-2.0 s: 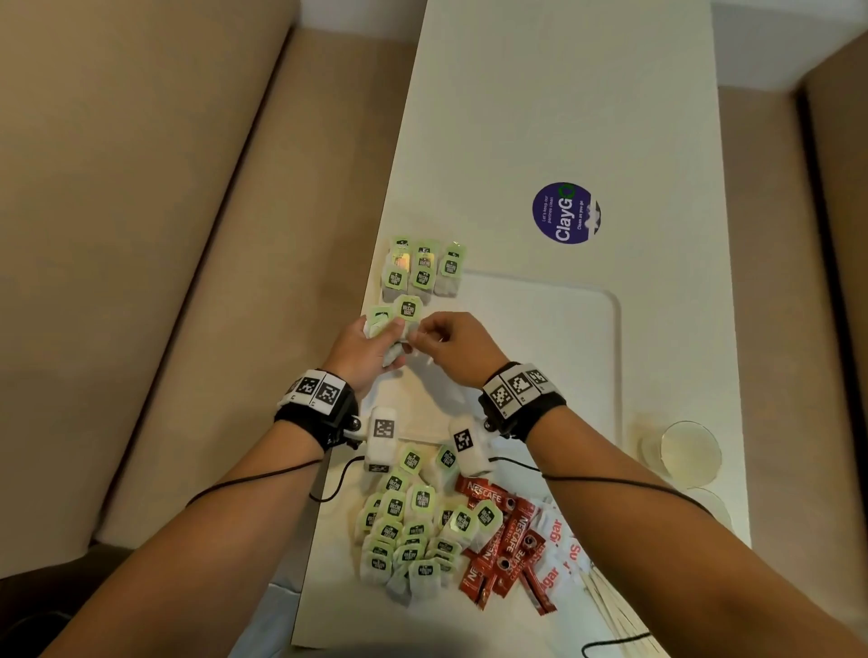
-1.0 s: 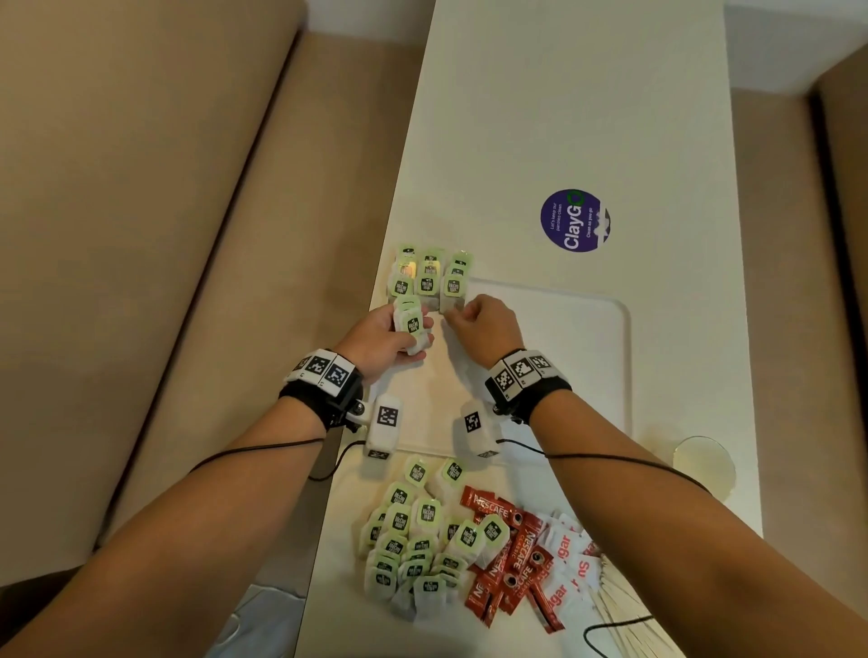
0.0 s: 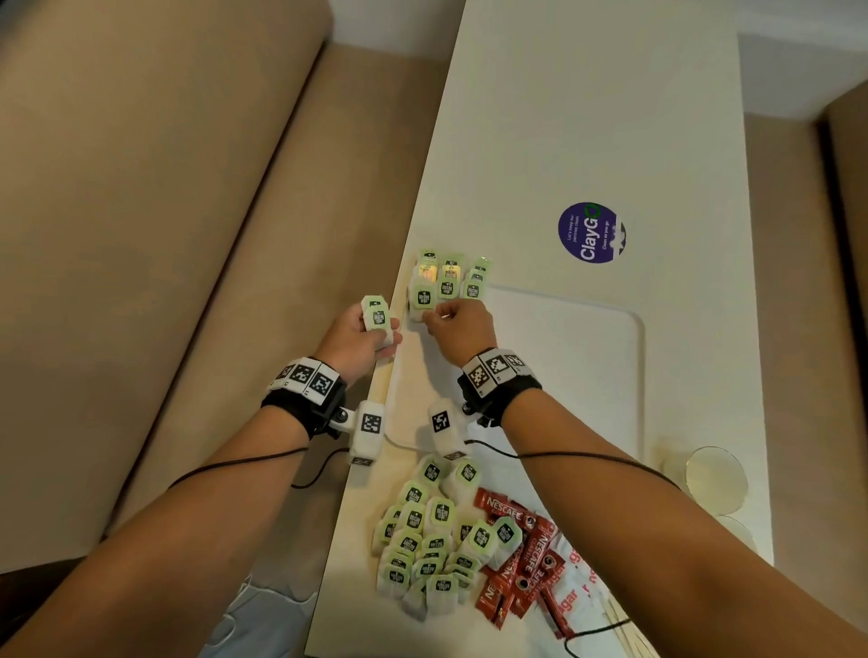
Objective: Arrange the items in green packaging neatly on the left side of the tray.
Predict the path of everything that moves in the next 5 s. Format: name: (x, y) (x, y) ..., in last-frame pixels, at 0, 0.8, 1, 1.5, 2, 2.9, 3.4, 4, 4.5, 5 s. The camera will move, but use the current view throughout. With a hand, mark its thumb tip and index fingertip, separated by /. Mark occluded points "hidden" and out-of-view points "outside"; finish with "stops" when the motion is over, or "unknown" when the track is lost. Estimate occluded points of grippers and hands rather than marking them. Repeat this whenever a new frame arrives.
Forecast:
green packet: (378, 319) (405, 319) (419, 319) (451, 303) (449, 297) stops
green packet: hidden (386, 310) (397, 312) (397, 298) (394, 287) (469, 293) (471, 304) stops
left hand: (384, 338)/(387, 310) (407, 330)/(405, 316) (419, 325)/(416, 315) (414, 314)/(412, 304) (407, 302)/(404, 296) (430, 314)/(424, 303) (408, 323)/(417, 314) (412, 321)/(420, 303) (427, 358)/(421, 344) (438, 491)/(432, 464)
right hand: (427, 312)/(429, 327) (420, 329)/(416, 344) (425, 334)/(426, 342) (453, 324)/(455, 340) (440, 307)/(449, 322) (472, 305)/(473, 311) (477, 318)/(482, 314) (470, 313)/(472, 289) (475, 350)/(477, 333) (444, 502)/(446, 480)

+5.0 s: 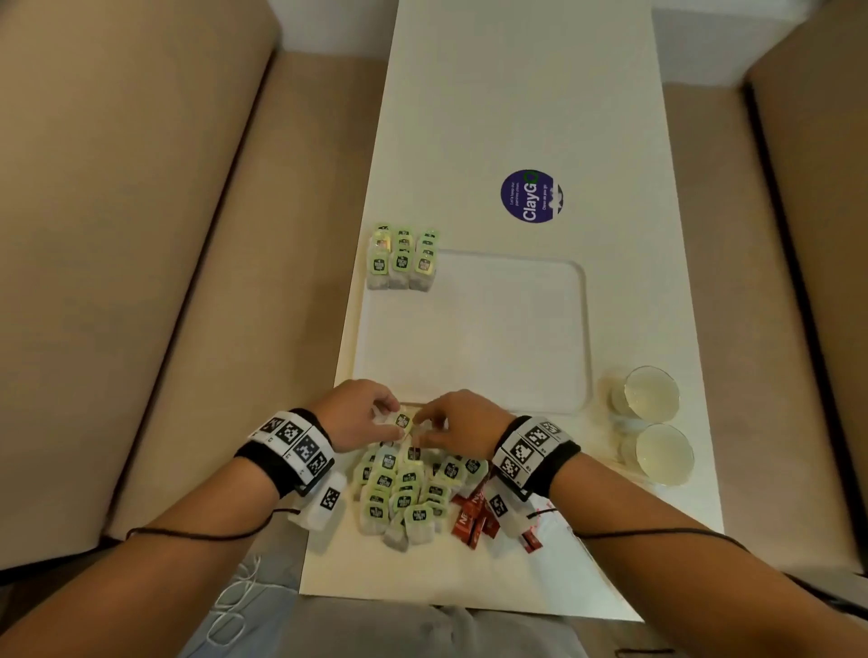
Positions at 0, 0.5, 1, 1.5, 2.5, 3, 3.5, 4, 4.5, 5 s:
green packet: hidden hidden hidden hidden (455, 374) (445, 349) (425, 347) (397, 305) (376, 276) (375, 269)
green packet: hidden hidden hidden hidden (423, 390) (407, 366) (396, 346) (366, 309) (346, 294) (353, 299)
left hand: (405, 431)/(400, 410) (386, 471)/(386, 443) (394, 451)/(390, 447) (388, 423)/(386, 426) (418, 373)/(426, 379) (421, 380)/(425, 358) (413, 356)/(408, 355) (384, 313)/(381, 317) (341, 303)/(352, 307) (351, 311)/(356, 308)
right hand: (411, 438)/(414, 423) (407, 478)/(420, 456) (417, 455)/(424, 451) (410, 474)/(426, 462) (429, 385)/(435, 380) (448, 349)/(445, 349) (423, 345)/(417, 349) (406, 319)/(410, 330) (385, 289)/(384, 301) (384, 280)/(390, 283)

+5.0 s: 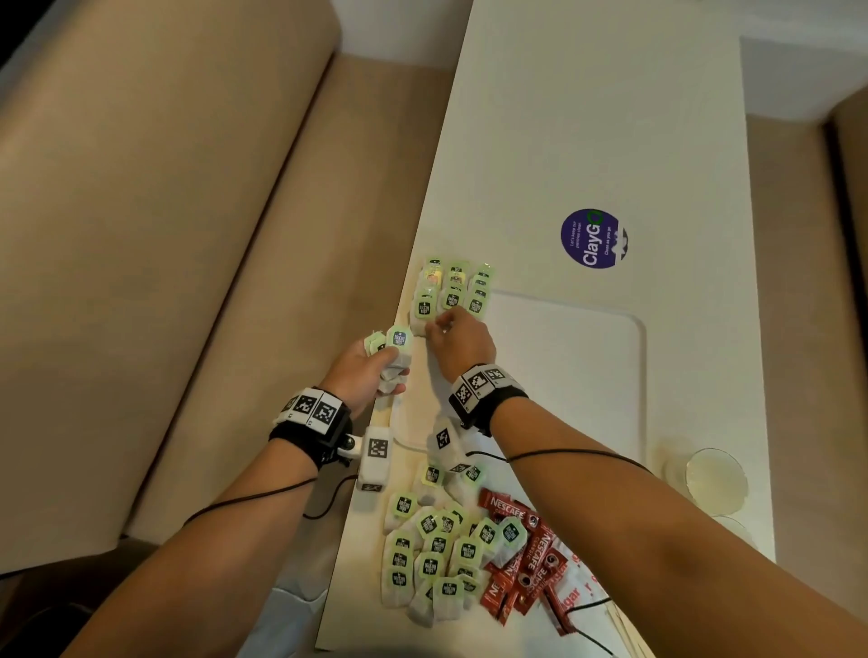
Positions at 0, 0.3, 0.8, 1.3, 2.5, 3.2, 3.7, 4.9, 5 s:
green packet: (399, 339) (408, 344) (440, 339) (449, 316) stops
green packet: hidden hidden hidden hidden (450, 328) (474, 316) stops
green packet: hidden hidden hidden hidden (406, 320) (410, 317) (419, 324) (433, 329) (435, 324)
left hand: (395, 351)/(400, 347) (402, 350)/(405, 351) (422, 347)/(424, 344) (421, 333)/(426, 336) (425, 341)/(426, 326) (420, 338)/(423, 328) (416, 363)/(436, 333) (424, 354)/(420, 345) (418, 359)/(414, 344)
right hand: (431, 320)/(437, 322) (427, 334)/(431, 358) (439, 349)/(452, 371) (451, 330)/(453, 342) (454, 342)/(456, 350) (482, 330)/(477, 342) (464, 328)/(466, 326) (439, 341)/(445, 355) (441, 335)/(447, 351)

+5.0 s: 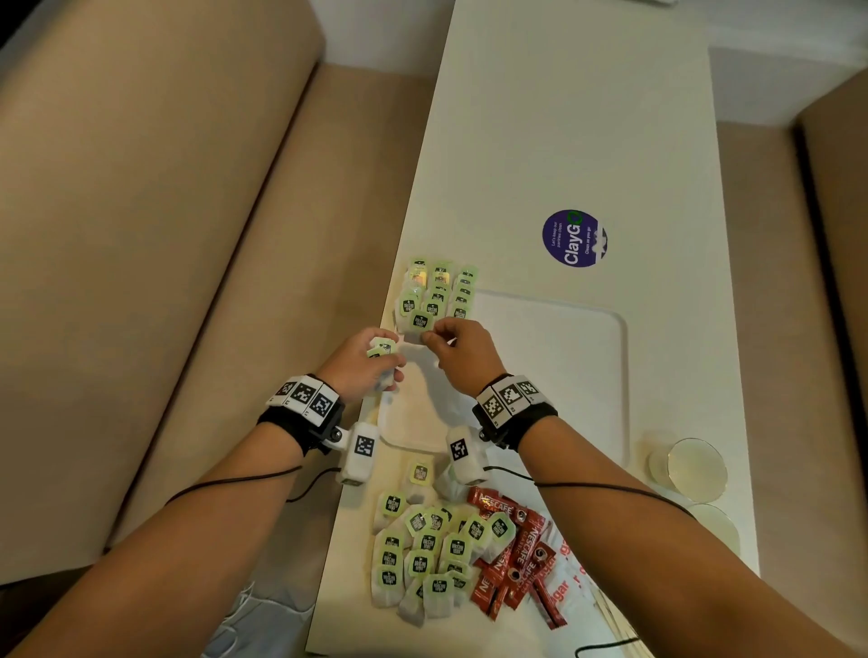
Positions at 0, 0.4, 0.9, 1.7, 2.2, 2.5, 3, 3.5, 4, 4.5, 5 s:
green packet: hidden (369, 350) (385, 349) (416, 339) (435, 327) (431, 319) stops
green packet: hidden hidden (368, 357) (377, 356) (374, 353) (388, 351) (420, 341) (458, 326) (460, 325) (461, 319) (461, 326)
left hand: (404, 358)/(400, 343) (364, 377)/(378, 348) (389, 373)/(394, 328) (410, 353)/(406, 356) (382, 372)/(398, 357) (391, 364)/(400, 349) (417, 349)/(419, 334) (391, 349)/(403, 339) (393, 338)/(412, 338) (413, 346)/(435, 337) (425, 358)/(433, 346)
right hand: (426, 333)/(433, 350) (413, 337)/(415, 353) (402, 334)/(400, 346) (411, 353)/(422, 360) (441, 341)/(442, 352) (438, 331)/(444, 336) (428, 355)/(433, 362) (465, 341)/(465, 355) (464, 336)/(472, 344) (452, 339)/(447, 326) (453, 365)/(452, 342)

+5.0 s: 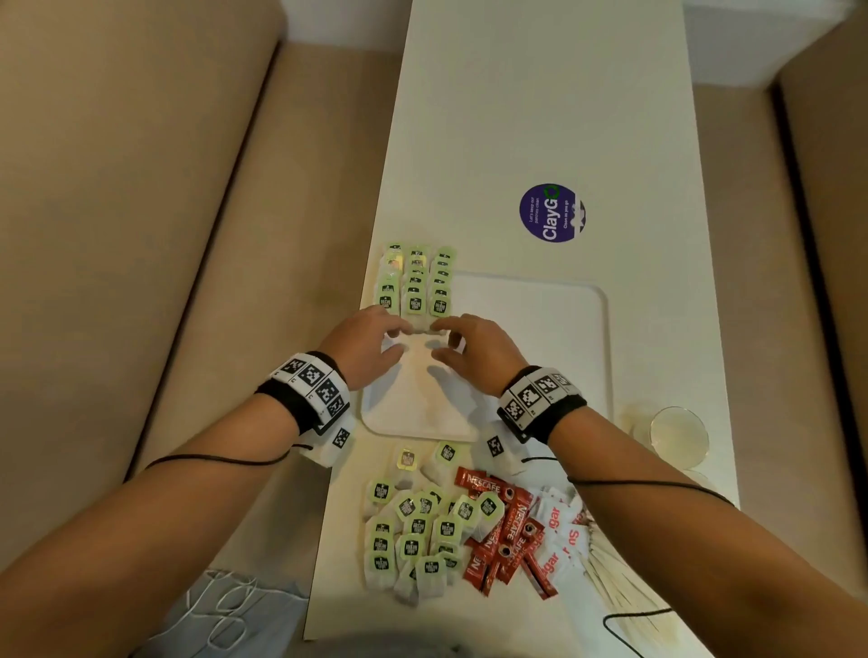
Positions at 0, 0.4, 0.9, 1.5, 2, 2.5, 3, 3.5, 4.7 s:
green packet: hidden hidden hidden hidden hidden hidden hidden (457, 503) (415, 376)
green packet: hidden hidden hidden hidden (453, 467) (440, 465) (428, 470) (430, 470) (361, 379)
left hand: (404, 343)/(412, 331) (409, 442)/(402, 431) (450, 561)/(461, 484) (465, 533)/(451, 529) (459, 490)/(454, 487) (471, 489)/(466, 483) (439, 507)/(423, 494) (449, 508)/(441, 478) (394, 392)/(394, 387)
right hand: (433, 349)/(431, 326) (467, 444)/(465, 421) (487, 527)/(520, 519) (490, 513)/(501, 509) (493, 519)/(503, 524) (470, 480)/(468, 478) (455, 531)/(461, 504) (461, 518)/(463, 512) (419, 391)/(424, 402)

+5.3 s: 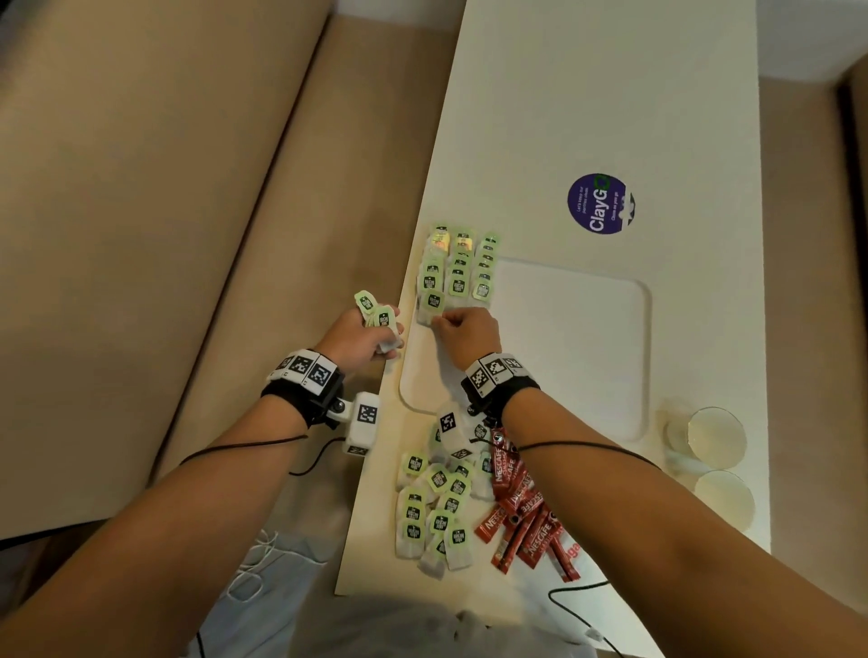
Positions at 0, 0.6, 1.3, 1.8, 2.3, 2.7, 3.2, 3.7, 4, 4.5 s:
green packet: (384, 320) (407, 319) (447, 310) (449, 300) stops
green packet: (366, 303) (378, 305) (402, 304) (402, 304) (423, 323) (446, 322) (451, 319) (480, 313) (478, 305) (479, 299)
small bunch of green packets: (377, 324) (390, 324) (410, 322) (413, 324) (422, 343) (418, 348) (417, 331) (417, 335) (429, 324) (432, 323)
left hand: (393, 338)/(398, 319) (407, 334)/(415, 322) (430, 325)/(431, 323) (413, 339)/(432, 322) (428, 356)/(439, 349) (437, 367)/(438, 349) (444, 335)/(439, 330) (415, 354)/(434, 338) (426, 341)/(445, 335) (439, 337)/(449, 321)
right hand: (437, 319)/(436, 334) (432, 309)/(432, 321) (456, 327)/(454, 336) (457, 321)/(455, 339) (450, 311)/(441, 342) (458, 322)/(455, 333) (451, 336)/(455, 347) (487, 329)/(483, 332) (486, 320)/(486, 325) (469, 314)/(478, 326)

